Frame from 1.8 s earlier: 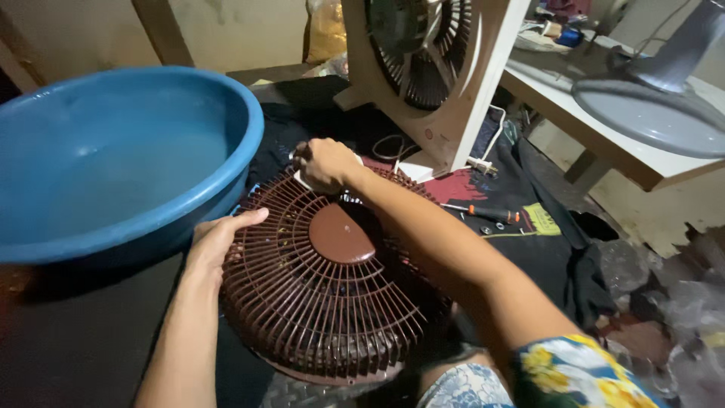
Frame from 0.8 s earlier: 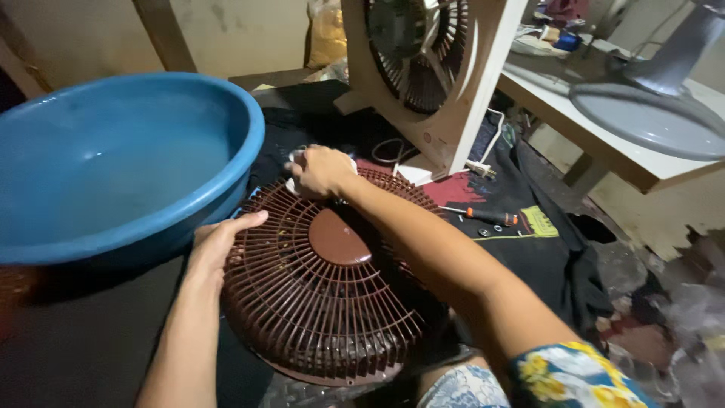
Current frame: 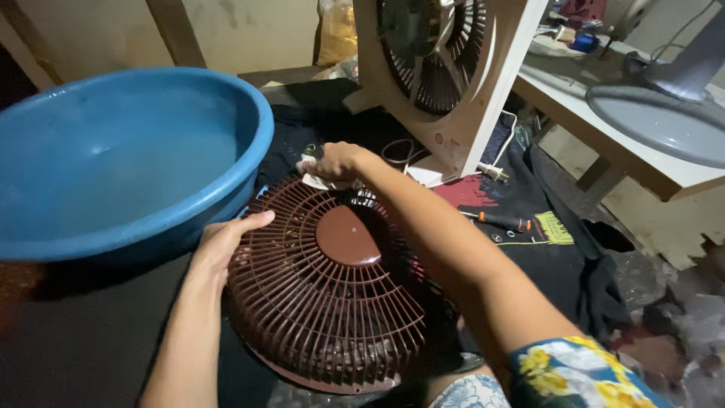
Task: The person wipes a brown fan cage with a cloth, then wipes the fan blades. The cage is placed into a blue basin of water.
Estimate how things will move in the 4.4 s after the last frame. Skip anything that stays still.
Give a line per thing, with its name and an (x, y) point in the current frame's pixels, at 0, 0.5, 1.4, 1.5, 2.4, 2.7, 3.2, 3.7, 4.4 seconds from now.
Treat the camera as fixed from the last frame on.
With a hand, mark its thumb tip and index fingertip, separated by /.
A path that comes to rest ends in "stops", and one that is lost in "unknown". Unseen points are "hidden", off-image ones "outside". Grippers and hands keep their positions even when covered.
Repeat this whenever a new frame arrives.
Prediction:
brown fan cage: (340, 270) (349, 272) (348, 266) (349, 265) (349, 266) (349, 270) (351, 267) (366, 268) (292, 64)
white cloth: (321, 178) (337, 173) (363, 165) (362, 168) (346, 160) (353, 168) (338, 163) (489, 155) (378, 198)
left hand: (269, 216)/(270, 220) (271, 216)/(264, 221) (269, 215)/(263, 219) (269, 215)/(261, 219) (270, 213)/(267, 218) (270, 214)/(266, 218) (271, 214)/(266, 219) (261, 218)/(248, 188) (178, 38)/(123, 36)
right hand: (299, 166)/(330, 175) (332, 178)/(341, 179) (360, 150)/(383, 153) (362, 158)/(378, 166) (345, 149)/(361, 158) (337, 185)/(338, 164) (331, 153)/(352, 162) (517, 135)/(493, 138) (393, 186)/(385, 188)

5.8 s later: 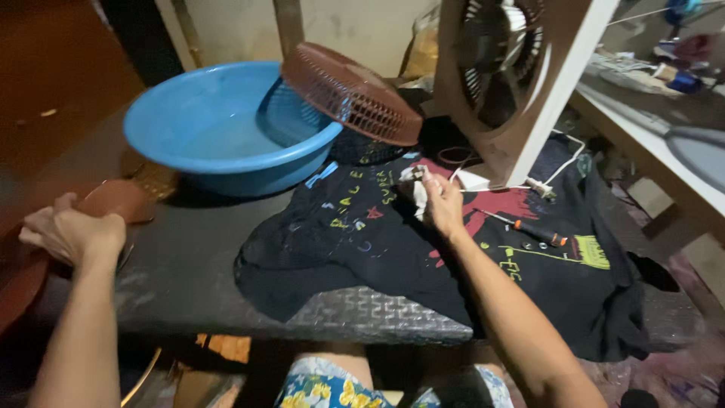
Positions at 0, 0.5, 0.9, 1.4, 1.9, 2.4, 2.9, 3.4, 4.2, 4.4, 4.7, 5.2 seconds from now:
white cloth: (417, 187) (415, 190) (419, 191) (418, 189) (458, 186) (483, 183) (468, 170) (373, 173) (401, 146) (397, 162) (387, 193) (331, 164)
brown fan blades: (79, 232) (46, 247) (45, 238) (168, 126) (386, 141) (428, 174) (399, 181) (391, 184) (388, 183) (384, 181) (390, 178) (401, 173)
left hand: (111, 217)/(75, 208) (105, 245)/(76, 236) (48, 249)/(56, 247) (109, 151)/(113, 142) (332, 135)/(339, 121) (341, 187)/(370, 169) (385, 195)/(390, 177) (386, 204)/(385, 187) (388, 210)/(390, 181) (385, 199)/(383, 168) (377, 184)/(374, 159) (369, 182)/(375, 153)
right hand: (426, 177)/(419, 182) (424, 177)/(421, 187) (428, 177)/(422, 187) (428, 178)/(421, 186) (478, 159)/(453, 169) (494, 164)/(484, 176) (470, 169)/(479, 164) (371, 197)/(376, 161) (412, 140)/(431, 117) (403, 167)/(420, 145) (392, 213)/(388, 182) (318, 174)/(326, 136)

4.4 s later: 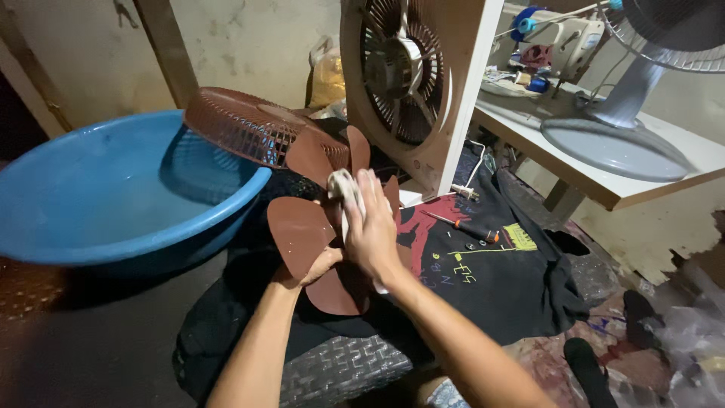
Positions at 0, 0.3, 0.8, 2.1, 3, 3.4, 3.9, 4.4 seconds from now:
white cloth: (346, 197) (348, 233) (282, 216) (338, 205) (288, 119) (320, 162) (324, 191) (329, 202)
brown fan blades: (338, 219) (340, 213) (351, 207) (342, 214) (361, 209) (348, 225) stops
left hand: (343, 237)/(332, 206) (330, 224)/(319, 198) (322, 223)/(319, 192) (353, 235)/(339, 204) (357, 251)/(353, 235) (329, 246)/(336, 223) (333, 235)/(326, 210) (341, 221)/(334, 205)
right hand: (353, 201)/(364, 176) (357, 251)/(347, 221) (271, 230)/(269, 188) (334, 211)/(334, 168) (290, 95)/(297, 109) (252, 171)/(262, 155) (323, 201)/(325, 160) (339, 219)/(338, 195)

